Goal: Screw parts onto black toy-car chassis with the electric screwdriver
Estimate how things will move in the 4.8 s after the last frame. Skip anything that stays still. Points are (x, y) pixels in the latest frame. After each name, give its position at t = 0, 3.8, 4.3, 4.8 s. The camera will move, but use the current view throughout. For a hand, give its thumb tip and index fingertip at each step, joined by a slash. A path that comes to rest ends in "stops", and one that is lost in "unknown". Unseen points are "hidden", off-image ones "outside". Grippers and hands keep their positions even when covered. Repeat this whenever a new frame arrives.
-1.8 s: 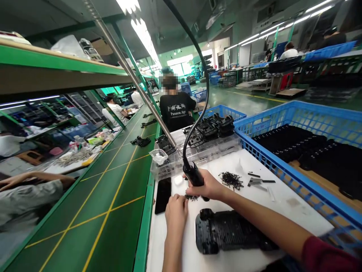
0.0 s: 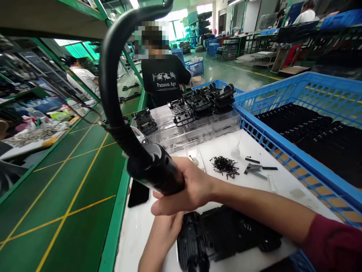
black electric screwdriver: (158, 172) (30, 158) stops
black toy-car chassis: (226, 236) hidden (211, 232) hidden

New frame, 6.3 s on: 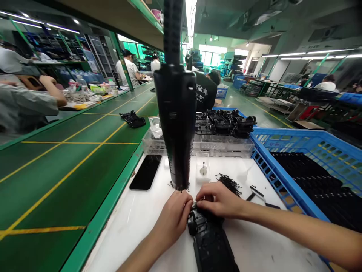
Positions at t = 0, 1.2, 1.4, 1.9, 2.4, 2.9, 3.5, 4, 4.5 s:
black toy-car chassis: (210, 242) (212, 248) (211, 249) (212, 250) (213, 250) (207, 248) (209, 242) (208, 253) (208, 253)
left hand: (190, 201)/(191, 209) (203, 226)/(198, 191) (203, 226)/(199, 191) (205, 227)/(199, 192) (205, 226)/(199, 191) (203, 227)/(195, 184) (199, 223)/(197, 189) (201, 232)/(196, 192) (197, 230)/(197, 191)
right hand: (198, 206)/(196, 205) (202, 201)/(202, 204) (203, 201)/(203, 204) (201, 198)/(204, 203) (200, 192)/(203, 196) (224, 193)/(236, 197) (209, 194)/(207, 196) (209, 193)/(204, 196) (206, 203)/(198, 206)

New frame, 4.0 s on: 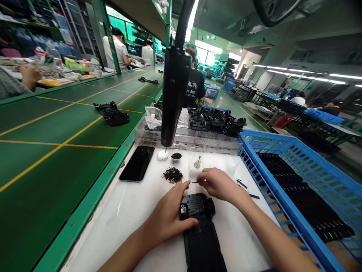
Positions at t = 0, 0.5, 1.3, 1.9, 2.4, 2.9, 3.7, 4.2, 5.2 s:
black toy-car chassis: (201, 237) (200, 238) (199, 231) (200, 231) (199, 227) stops
small white squeeze bottle: (232, 173) (232, 173) (232, 173) (232, 173) (234, 179) (235, 190) (225, 193) (224, 194) (234, 194)
left hand: (194, 220)/(192, 184) (190, 219)/(192, 183) (196, 217)/(197, 181) (198, 218)/(197, 174) (198, 217)/(199, 178) (197, 218)/(199, 180) (197, 213)/(199, 181) stops
right hand: (202, 185)/(197, 188) (199, 194)/(192, 197) (202, 193)/(194, 197) (217, 185)/(216, 176) (230, 173)/(235, 176) (238, 188)/(235, 194) (220, 188)/(225, 199) (219, 189)/(224, 200) (228, 188)/(233, 201)

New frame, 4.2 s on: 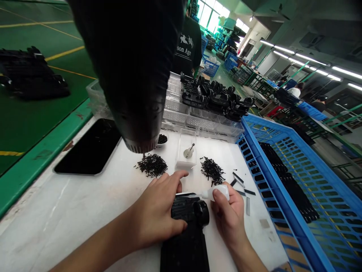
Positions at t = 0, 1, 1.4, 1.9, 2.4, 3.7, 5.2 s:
black toy-car chassis: (185, 240) (184, 244) (182, 245) (181, 246) (182, 237) (181, 241) (182, 242)
small white squeeze bottle: (219, 193) (231, 194) (233, 193) (241, 190) (229, 156) (219, 156) (219, 156)
thin metal applicator rod: (191, 148) (191, 148) (191, 148) (191, 148) (191, 148) (230, 178) (197, 146)
left hand: (182, 223)/(187, 178) (183, 226)/(188, 175) (183, 228)/(188, 176) (183, 232)/(188, 176) stops
right hand: (215, 189)/(219, 202) (226, 188)/(230, 203) (230, 188)/(233, 205) (252, 185)/(248, 198) (223, 152)/(231, 144) (224, 180)/(220, 175) (198, 148)/(197, 153)

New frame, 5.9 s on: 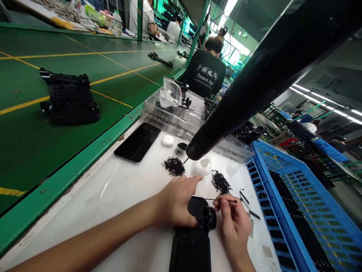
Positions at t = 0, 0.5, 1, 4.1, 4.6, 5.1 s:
black toy-car chassis: (191, 240) (191, 239) (192, 234) (197, 240) (197, 236) (197, 235)
thin metal applicator rod: (221, 200) (227, 196) (215, 157) stops
right hand: (224, 201)/(219, 200) (233, 195)/(228, 194) (214, 157)/(214, 165) unknown

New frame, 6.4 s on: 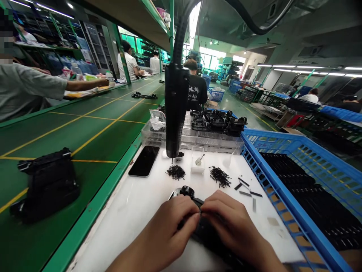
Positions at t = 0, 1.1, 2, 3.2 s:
black toy-car chassis: (210, 233) (207, 228) stops
left hand: (198, 215)/(197, 225) (172, 226)/(185, 191) (175, 221)/(187, 191) (176, 224)/(186, 194)
right hand: (208, 216)/(200, 216) (191, 210)/(189, 211) (189, 210)/(186, 212) (190, 211)/(186, 213)

